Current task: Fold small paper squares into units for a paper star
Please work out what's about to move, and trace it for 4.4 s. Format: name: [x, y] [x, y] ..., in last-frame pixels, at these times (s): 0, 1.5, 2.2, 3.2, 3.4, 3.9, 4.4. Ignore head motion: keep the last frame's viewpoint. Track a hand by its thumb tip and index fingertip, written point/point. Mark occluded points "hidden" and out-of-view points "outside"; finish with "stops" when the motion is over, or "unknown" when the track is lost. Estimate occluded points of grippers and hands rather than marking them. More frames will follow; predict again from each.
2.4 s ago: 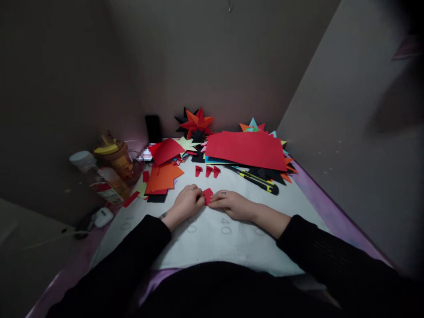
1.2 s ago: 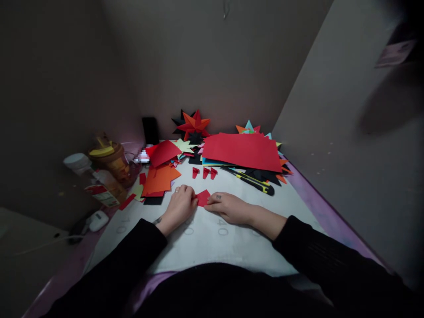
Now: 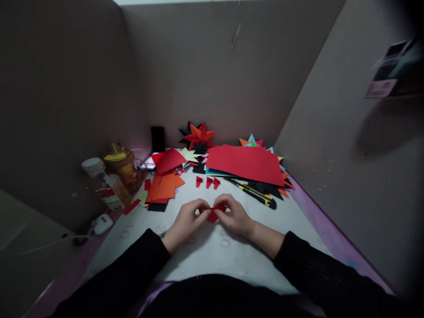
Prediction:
small red folded paper: [213, 215] [213, 206] [211, 207] [209, 207] [205, 218] [213, 210] [211, 203]
left hand: [209, 211]/[210, 212] [203, 201]/[203, 206] [207, 208]/[208, 208] [207, 206]/[207, 210] [208, 207]/[208, 211] [207, 207]/[205, 210] [205, 204]/[202, 202]
right hand: [217, 210]/[215, 204] [221, 203]/[213, 198] [213, 205]/[210, 204] [211, 209]/[214, 215] [210, 218]/[213, 224] [215, 204]/[216, 209] [216, 208]/[213, 193]

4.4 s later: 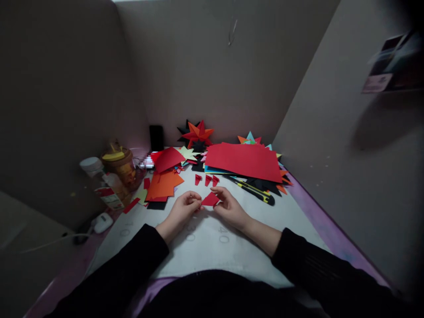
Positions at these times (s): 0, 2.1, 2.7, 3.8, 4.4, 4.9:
left hand: [203, 202]/[200, 200] [206, 221]/[205, 224] [203, 219]/[206, 221] [203, 222]/[205, 223] [199, 220]/[199, 223] [201, 220]/[208, 218]
right hand: [215, 205]/[212, 191] [214, 204]/[215, 208] [214, 203]/[216, 206] [215, 200]/[218, 202] [215, 217]/[207, 218] [214, 217]/[207, 218]

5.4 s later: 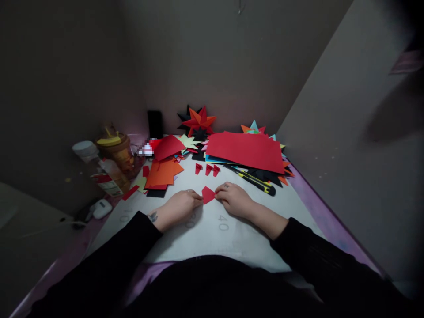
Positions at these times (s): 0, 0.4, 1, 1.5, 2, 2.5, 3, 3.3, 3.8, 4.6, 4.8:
right hand: [221, 198]/[214, 200] [211, 200]/[209, 201] [210, 200]/[211, 203] [209, 195]/[209, 200] [209, 195]/[209, 199] [209, 195]/[209, 198] [217, 188]/[218, 188] [217, 202]/[209, 203] [214, 196]/[215, 192] [211, 194]/[212, 185] [212, 192]/[213, 191]

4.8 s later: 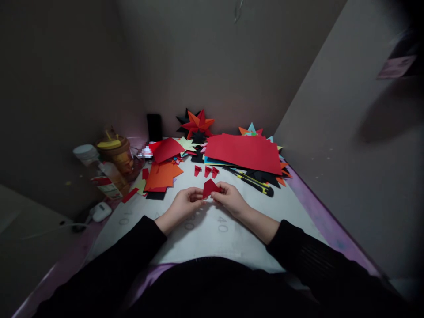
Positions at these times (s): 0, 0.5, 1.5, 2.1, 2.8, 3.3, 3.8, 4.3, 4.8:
small red folded paper: [210, 188] [202, 200] [201, 195] stops
left hand: [208, 203]/[207, 195] [207, 207]/[205, 195] [198, 200]/[202, 201] [199, 193]/[196, 195] stops
right hand: [211, 194]/[213, 192] [207, 199]/[211, 196] [210, 202]/[200, 202] [209, 204]/[202, 208] [207, 204]/[200, 206] [207, 204]/[202, 206] [212, 202]/[203, 205] [211, 202]/[201, 203] [208, 203]/[200, 205]

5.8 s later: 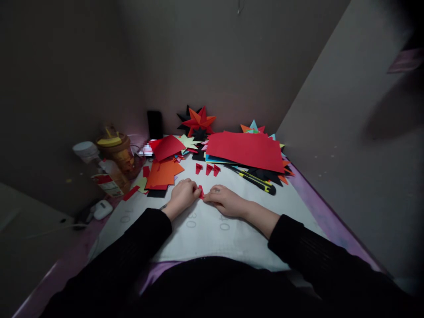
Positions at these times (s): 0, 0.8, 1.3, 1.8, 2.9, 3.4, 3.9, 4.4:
small red folded paper: [201, 193] [198, 192] [200, 193] [203, 191] [203, 174] [199, 178] stops
left hand: [200, 189]/[197, 192] [191, 186]/[190, 185] [199, 187]/[193, 190] [201, 188]/[197, 190] [196, 174]/[181, 161] [204, 183]/[201, 182] stops
right hand: [212, 202]/[203, 204] [210, 208]/[202, 208] [210, 210]/[204, 210] [212, 197]/[209, 189] [209, 184]/[214, 177] [208, 183]/[208, 179] [208, 185]/[206, 185] [206, 188]/[208, 187]

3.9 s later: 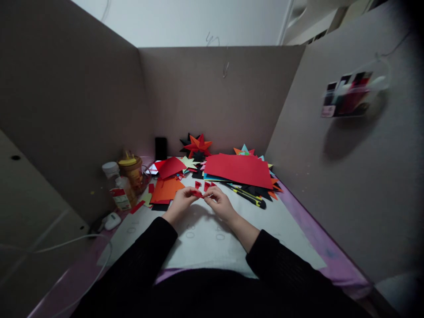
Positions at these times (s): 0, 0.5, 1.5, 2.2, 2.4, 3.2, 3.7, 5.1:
small red folded paper: [198, 194] [198, 192] [200, 193] [201, 191] [201, 191] [198, 193] [202, 199] [208, 195]

